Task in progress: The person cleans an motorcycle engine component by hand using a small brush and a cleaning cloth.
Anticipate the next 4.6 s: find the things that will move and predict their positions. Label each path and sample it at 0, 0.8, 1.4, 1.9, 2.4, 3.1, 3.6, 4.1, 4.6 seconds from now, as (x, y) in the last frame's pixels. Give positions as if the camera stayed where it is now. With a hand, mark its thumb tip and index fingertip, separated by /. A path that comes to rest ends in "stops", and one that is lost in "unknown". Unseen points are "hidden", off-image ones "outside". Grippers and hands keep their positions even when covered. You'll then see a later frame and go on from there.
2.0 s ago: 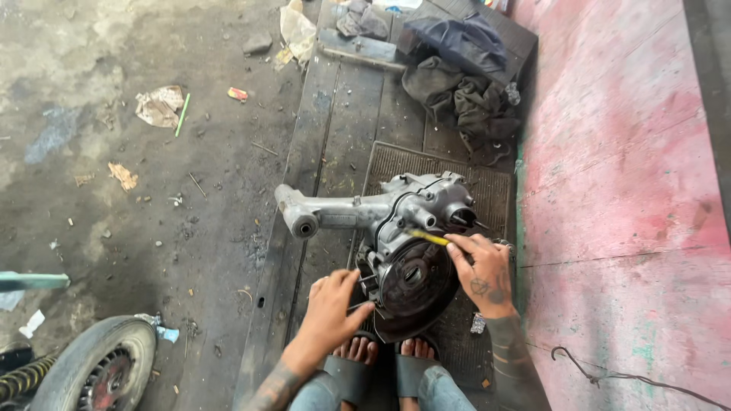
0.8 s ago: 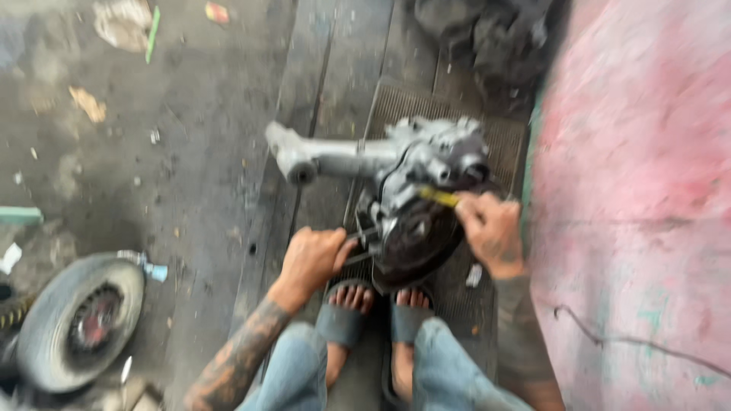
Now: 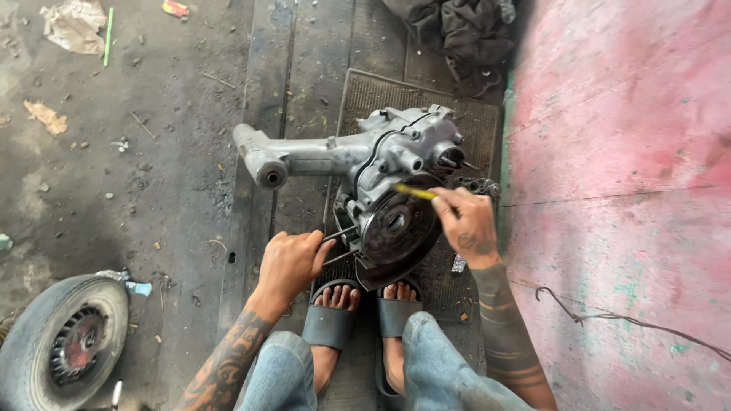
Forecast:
small yellow brush: (419, 193) (418, 190) (434, 183) (439, 203) (450, 195) (439, 152) (426, 146) (426, 142) (428, 158)
left hand: (331, 245)/(315, 251) (333, 244)/(316, 252) (331, 244)/(314, 251) (332, 244)/(315, 251) (333, 244)/(317, 251) (344, 240)/(329, 245) (340, 230)/(326, 239) (338, 238)/(324, 252) (333, 237)/(323, 250)
right hand: (437, 199)/(428, 196) (435, 191)/(435, 188) (449, 189)/(447, 184) (442, 212)/(439, 207) (463, 206)/(463, 200) (451, 179)/(444, 155) (439, 172)/(430, 150) (439, 164)/(431, 138) (439, 185)/(432, 159)

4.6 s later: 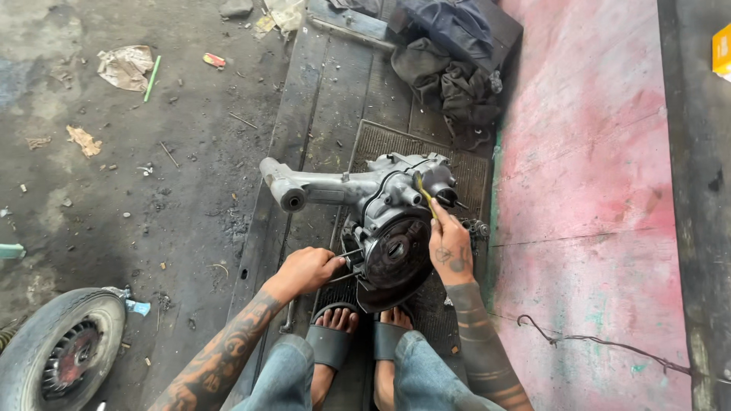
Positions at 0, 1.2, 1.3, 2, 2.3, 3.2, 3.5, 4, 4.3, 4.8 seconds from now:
small yellow brush: (427, 198) (443, 174) (451, 167) (450, 170) (445, 162) (443, 167) (444, 165) (441, 168) (443, 168) (450, 168)
right hand: (436, 221)/(431, 199) (458, 193)/(450, 181) (462, 181)/(462, 173) (462, 181)/(455, 169) (458, 171)/(458, 164) (458, 184)/(448, 172) (460, 180)/(451, 170) (455, 184)/(446, 173) (455, 187)/(445, 173) (464, 184)/(455, 172)

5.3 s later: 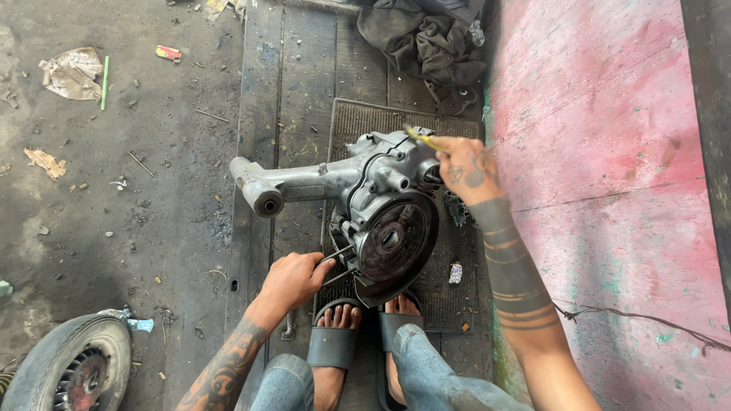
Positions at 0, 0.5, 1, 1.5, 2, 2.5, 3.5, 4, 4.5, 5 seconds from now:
small yellow brush: (424, 139) (420, 144) (414, 157) (417, 171) (397, 154) (401, 156) (409, 161) (399, 157) (404, 162) (407, 157)
right hand: (443, 151)/(429, 140) (438, 158)/(427, 145) (437, 176)/(424, 162) (442, 189)/(429, 179) (412, 157)/(419, 167) (418, 160)/(418, 168) (426, 170)/(418, 164) (413, 161)/(408, 155) (421, 174)/(413, 165) (427, 166)/(416, 156)

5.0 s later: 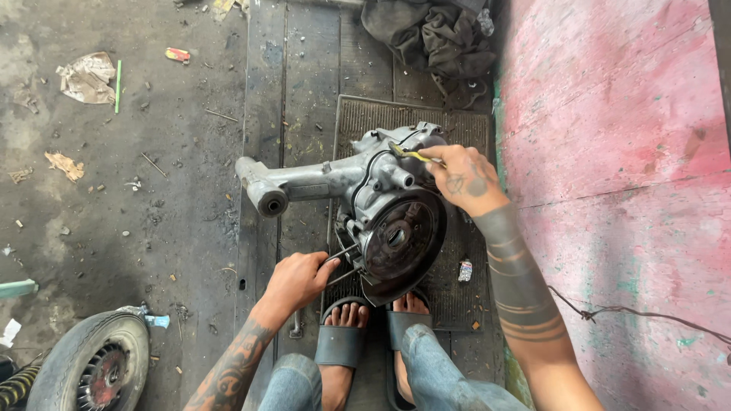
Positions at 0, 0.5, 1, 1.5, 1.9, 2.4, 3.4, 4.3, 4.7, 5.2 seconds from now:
small yellow brush: (411, 154) (410, 156) (402, 151) (408, 152) (402, 147) (410, 157) (401, 155) (398, 154) (384, 192) (394, 202)
right hand: (432, 163)/(420, 153) (425, 167)/(414, 156) (422, 163)/(409, 154) (422, 165)/(412, 153) (417, 161)/(411, 147) (420, 175)/(408, 162) (422, 169)/(407, 158) (421, 175)/(407, 163) (408, 210)/(396, 196) (413, 218)/(397, 204)

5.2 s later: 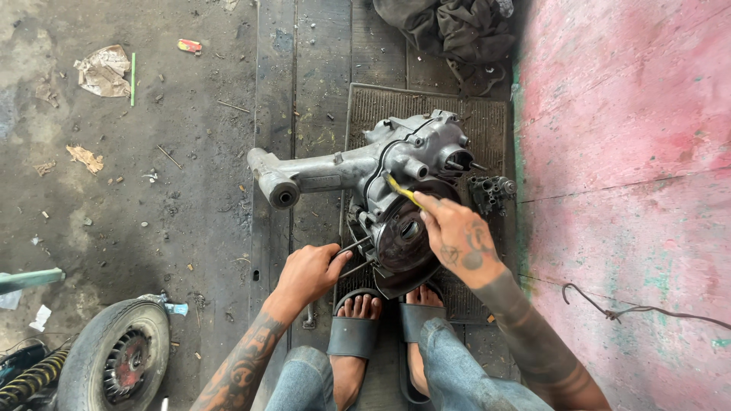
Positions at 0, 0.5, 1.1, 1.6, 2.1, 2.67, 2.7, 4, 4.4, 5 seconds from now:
small yellow brush: (407, 194) (439, 202) (424, 206) (457, 201) (463, 183) (449, 179) (449, 177) (436, 151) (422, 147) (342, 164)
right hand: (426, 211)/(410, 196) (462, 221)/(450, 206) (445, 209)/(442, 203) (473, 211)/(471, 201) (487, 196)/(483, 185) (469, 184)/(467, 176) (468, 184)/(466, 177) (445, 170)/(448, 165) (439, 156)/(436, 156) (367, 174)/(360, 169)

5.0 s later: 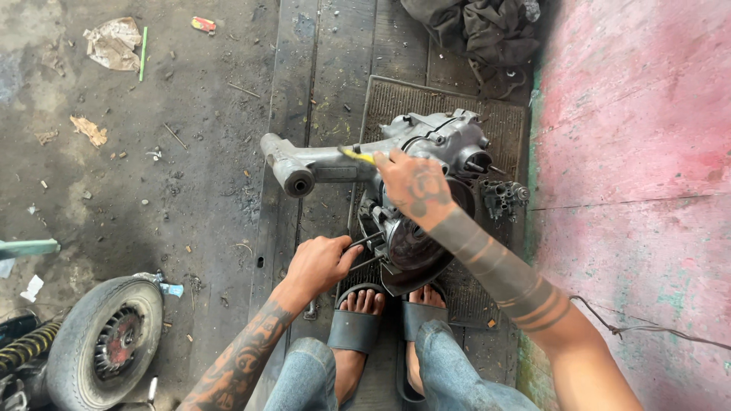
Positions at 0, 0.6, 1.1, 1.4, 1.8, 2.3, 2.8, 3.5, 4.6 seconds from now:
small yellow brush: (361, 156) hidden hidden hidden hidden hidden (345, 148) (376, 122) (336, 170)
silver motorcycle engine casing: (417, 188) (415, 187) (410, 186) (410, 187) (408, 188) (410, 189) (409, 188) stops
left hand: (359, 249)/(343, 258) (358, 249)/(344, 257) (357, 247)/(344, 256) (358, 247)/(344, 257) (358, 248)/(344, 255) (357, 248)/(344, 256) (357, 248)/(344, 256) (357, 249)/(348, 249) (329, 177)/(338, 157)
right hand: (386, 169)/(378, 163) (355, 132)/(363, 143) (354, 136)/(360, 143) (355, 138)/(361, 147) (362, 141)/(367, 147) (353, 140)/(358, 148) (363, 147)/(366, 153) (404, 135)/(390, 125) (390, 280)/(388, 232)

